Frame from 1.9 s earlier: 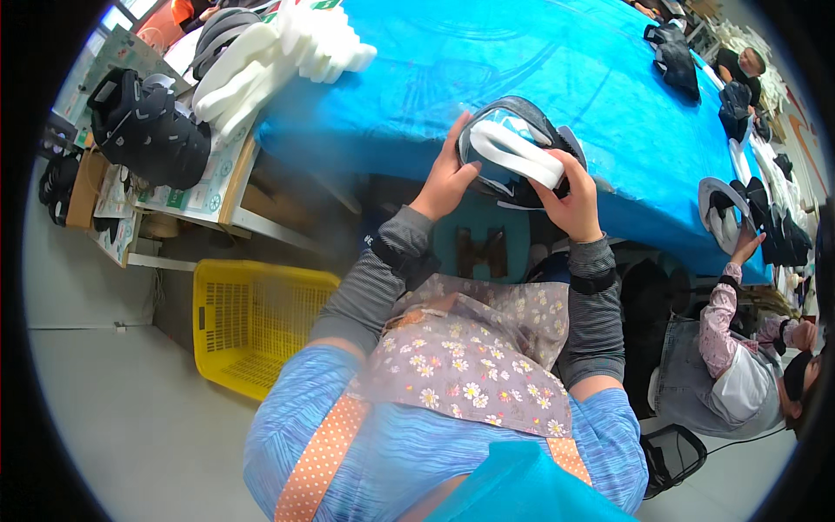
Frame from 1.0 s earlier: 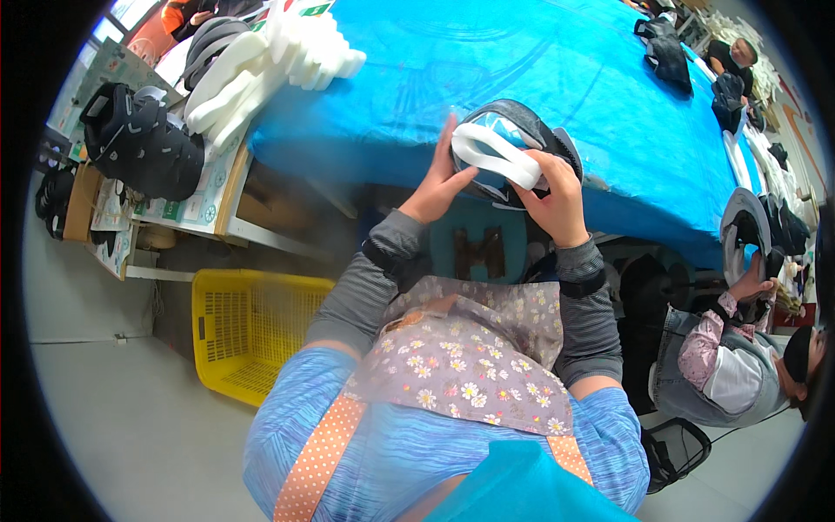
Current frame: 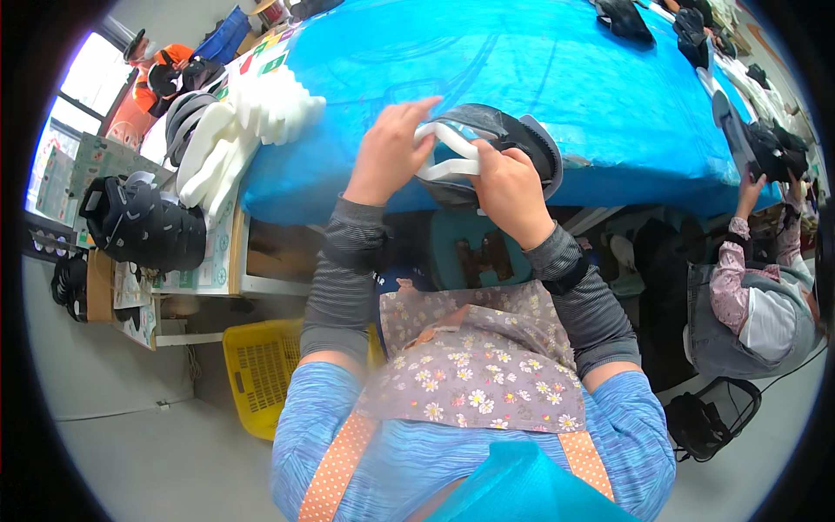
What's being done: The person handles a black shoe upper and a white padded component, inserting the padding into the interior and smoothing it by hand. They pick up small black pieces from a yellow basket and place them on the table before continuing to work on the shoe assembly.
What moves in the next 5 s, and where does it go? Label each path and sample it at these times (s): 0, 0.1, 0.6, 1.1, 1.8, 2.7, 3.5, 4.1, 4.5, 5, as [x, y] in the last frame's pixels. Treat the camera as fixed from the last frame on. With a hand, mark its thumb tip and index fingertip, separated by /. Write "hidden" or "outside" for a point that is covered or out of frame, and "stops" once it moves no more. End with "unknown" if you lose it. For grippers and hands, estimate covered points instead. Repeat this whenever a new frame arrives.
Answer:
black shoe upper: [493, 141] [494, 139] [496, 144] [486, 159] [478, 167] [475, 172] [473, 170] [486, 151] stops
white foam collar padding: [447, 150] [446, 149] [451, 143] [461, 140] [447, 136] [442, 122] [439, 115] [436, 124] [431, 128] [428, 133]
left hand: [430, 129]/[433, 106] [434, 131]/[453, 104] [438, 125]/[451, 109] [461, 128]/[481, 115] [447, 120]/[454, 83] [438, 166]/[446, 119] [443, 160]/[443, 119] [459, 171]/[460, 153] [460, 184]/[460, 164] [452, 197]/[454, 182]
right hand: [475, 171]/[475, 145] [471, 168]/[475, 142] [465, 167]/[487, 144] [463, 151]/[487, 142] [465, 152]/[487, 143] [464, 146]/[475, 131] [466, 127]/[470, 125] [459, 157]/[463, 157] stops

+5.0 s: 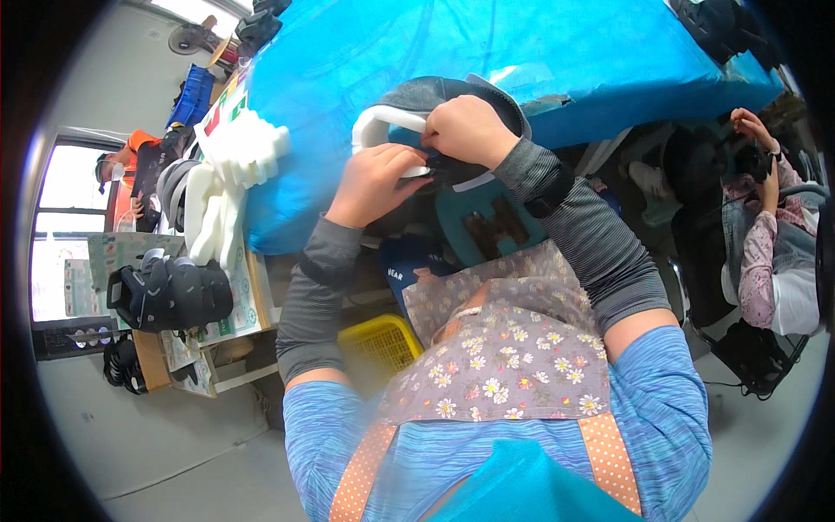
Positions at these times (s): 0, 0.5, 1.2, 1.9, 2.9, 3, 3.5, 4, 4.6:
black shoe upper: [441, 117] [435, 121] [432, 124] [433, 123] [426, 105] [390, 96] [383, 85] [487, 154] [425, 65]
white foam collar padding: [381, 125] [379, 157] [372, 163] [374, 162] [357, 130] [331, 126] [336, 122] [374, 155] [386, 16]
left hand: [426, 180]/[421, 165] [421, 201]/[422, 189] [408, 204]/[431, 184] [431, 202]/[435, 176] [370, 145]/[353, 133] [336, 136]/[322, 128] [337, 137]/[332, 139] [391, 217]/[380, 196] [459, 195]/[457, 171]
right hand: [428, 139]/[433, 137] [441, 150]/[447, 149] [441, 153]/[448, 155] [440, 152]/[449, 153] [511, 84]/[520, 75] [487, 91]/[481, 92] [460, 91]/[448, 92] [563, 77]/[509, 84] [511, 105]/[523, 89]

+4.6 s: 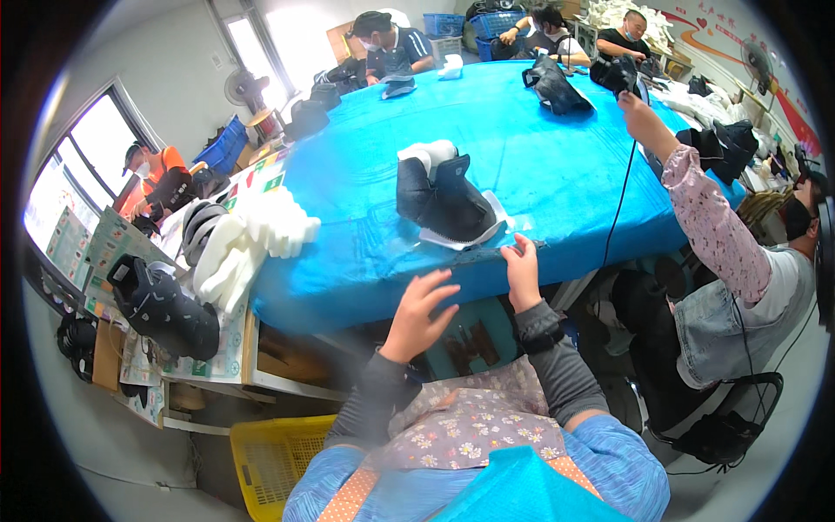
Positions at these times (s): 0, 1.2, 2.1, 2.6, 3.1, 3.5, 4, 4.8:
black strap with wired device: hidden [370, 386] [400, 352] [452, 273] [373, 332] [309, 390] [367, 466] [374, 463]
left hand: [453, 308]/[456, 289] [400, 289]/[401, 285] [428, 287]/[433, 275] [479, 345]/[459, 311] [444, 321]/[450, 336] [348, 377]/[361, 388] [381, 462]/[390, 465] [377, 467]/[380, 477]
right hand: [503, 246]/[514, 234] [400, 408]/[390, 382] [442, 312]/[436, 300] [483, 264]/[482, 251] [457, 273]/[457, 269] [485, 292]/[482, 295] [459, 311]/[457, 313] [474, 316]/[472, 316]

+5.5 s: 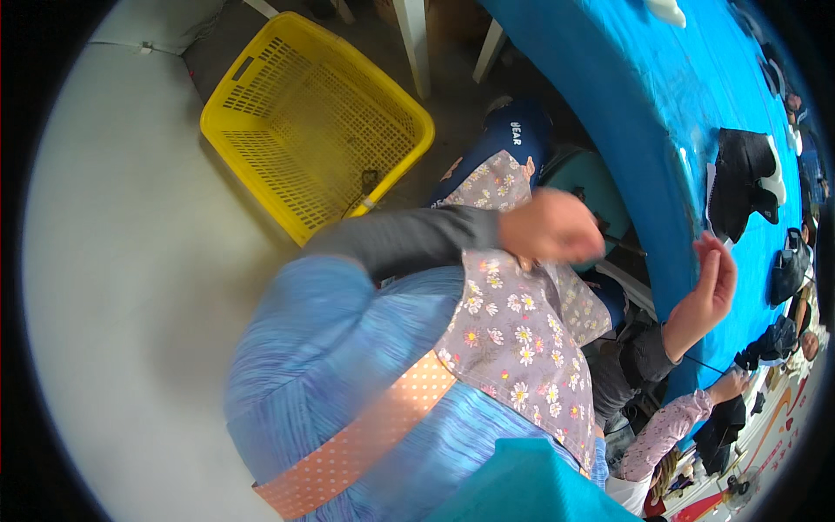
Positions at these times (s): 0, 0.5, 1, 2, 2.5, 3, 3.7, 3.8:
black strap with wired device: hidden [641, 326] [644, 282] hidden hidden [76, 167] [322, 193] [331, 182]
left hand: [585, 258]/[588, 251] [624, 313]/[653, 307] [678, 246]/[693, 241] unknown
right hand: [716, 252]/[711, 239] [736, 248]/[739, 240] [672, 245]/[712, 247] [612, 518]/[648, 499] outside [659, 399]/[672, 384] [715, 471]/[719, 453] [709, 491]/[714, 471]

